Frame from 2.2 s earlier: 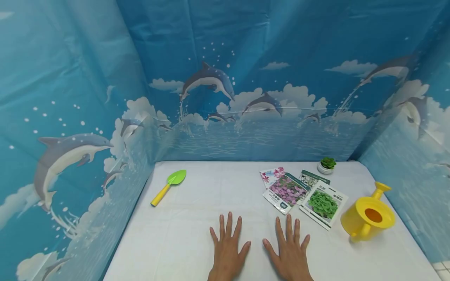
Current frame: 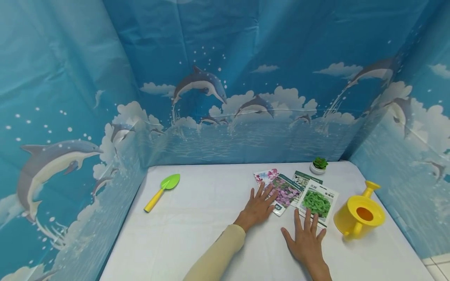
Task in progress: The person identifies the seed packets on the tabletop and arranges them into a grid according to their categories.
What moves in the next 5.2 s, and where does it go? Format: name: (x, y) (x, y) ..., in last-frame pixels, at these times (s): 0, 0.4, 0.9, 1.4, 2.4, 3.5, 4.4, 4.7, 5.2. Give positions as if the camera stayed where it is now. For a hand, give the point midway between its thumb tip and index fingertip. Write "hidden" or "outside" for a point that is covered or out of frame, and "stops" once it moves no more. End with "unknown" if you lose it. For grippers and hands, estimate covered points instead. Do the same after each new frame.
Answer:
purple flower seed packet: (283, 193) (282, 194) (279, 198) (275, 202) (268, 207) (260, 215) (251, 221) (249, 223) (244, 226)
left hand: (282, 199) (282, 201) (280, 206) (280, 209) (279, 214) (277, 220) (268, 227) (267, 227) (262, 230)

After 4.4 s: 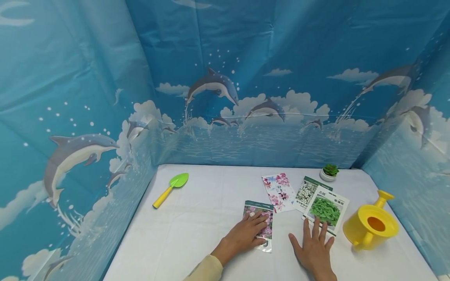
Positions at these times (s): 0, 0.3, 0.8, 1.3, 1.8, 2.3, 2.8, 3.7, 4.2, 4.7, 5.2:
purple flower seed packet: (258, 224) (256, 225) (251, 228) (248, 230) (243, 233) (240, 235) (237, 237) (233, 238) (231, 240) hidden hidden
left hand: (274, 231) (273, 231) (268, 234) (265, 233) (261, 236) unknown

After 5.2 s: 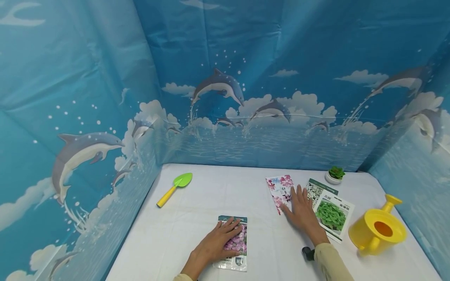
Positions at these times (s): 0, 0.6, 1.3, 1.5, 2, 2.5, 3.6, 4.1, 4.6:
pink blossom seed packet: (283, 194) (283, 195) (283, 194) (283, 194) (280, 198) (280, 204) (280, 217) (278, 223) (277, 230)
right hand: (294, 196) (290, 193) (286, 194) (286, 194) (284, 197) (281, 202) (278, 214) unknown

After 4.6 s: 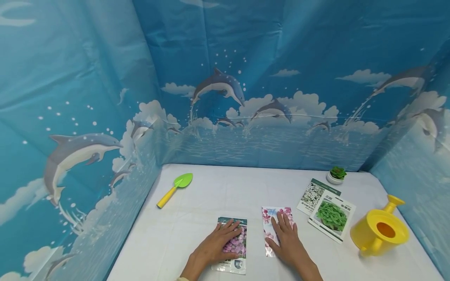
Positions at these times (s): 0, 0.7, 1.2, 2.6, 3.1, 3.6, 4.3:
pink blossom seed packet: (278, 231) (278, 239) (277, 244) (277, 246) (278, 245) stops
right hand: (276, 229) (274, 237) (273, 241) (273, 242) (274, 242) (290, 228) (319, 218)

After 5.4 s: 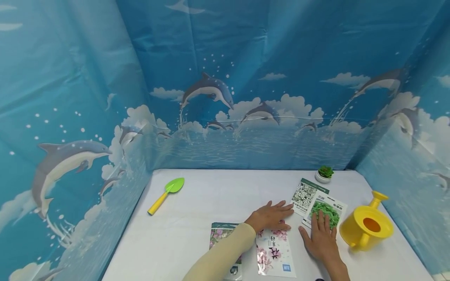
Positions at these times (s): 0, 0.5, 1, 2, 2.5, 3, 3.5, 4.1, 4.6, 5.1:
white flower seed packet: (307, 196) (305, 196) (299, 196) (288, 195) (282, 194) (275, 194) (269, 194) (263, 192) (255, 192) (248, 193)
left hand: (300, 219) (297, 219) (290, 217) (280, 215) (274, 214) unknown

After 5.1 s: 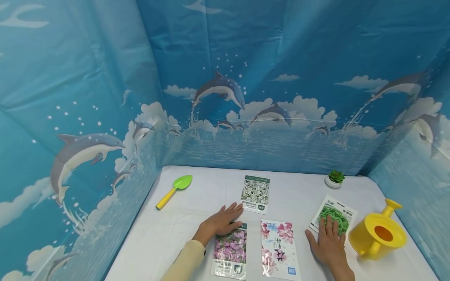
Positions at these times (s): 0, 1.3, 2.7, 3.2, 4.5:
white flower seed packet: (255, 194) (238, 197) stops
green vegetable seed packet: hidden (333, 220) (331, 217) (328, 214) (319, 206)
left hand: (249, 216) (233, 221) (231, 223) (231, 222) (225, 219)

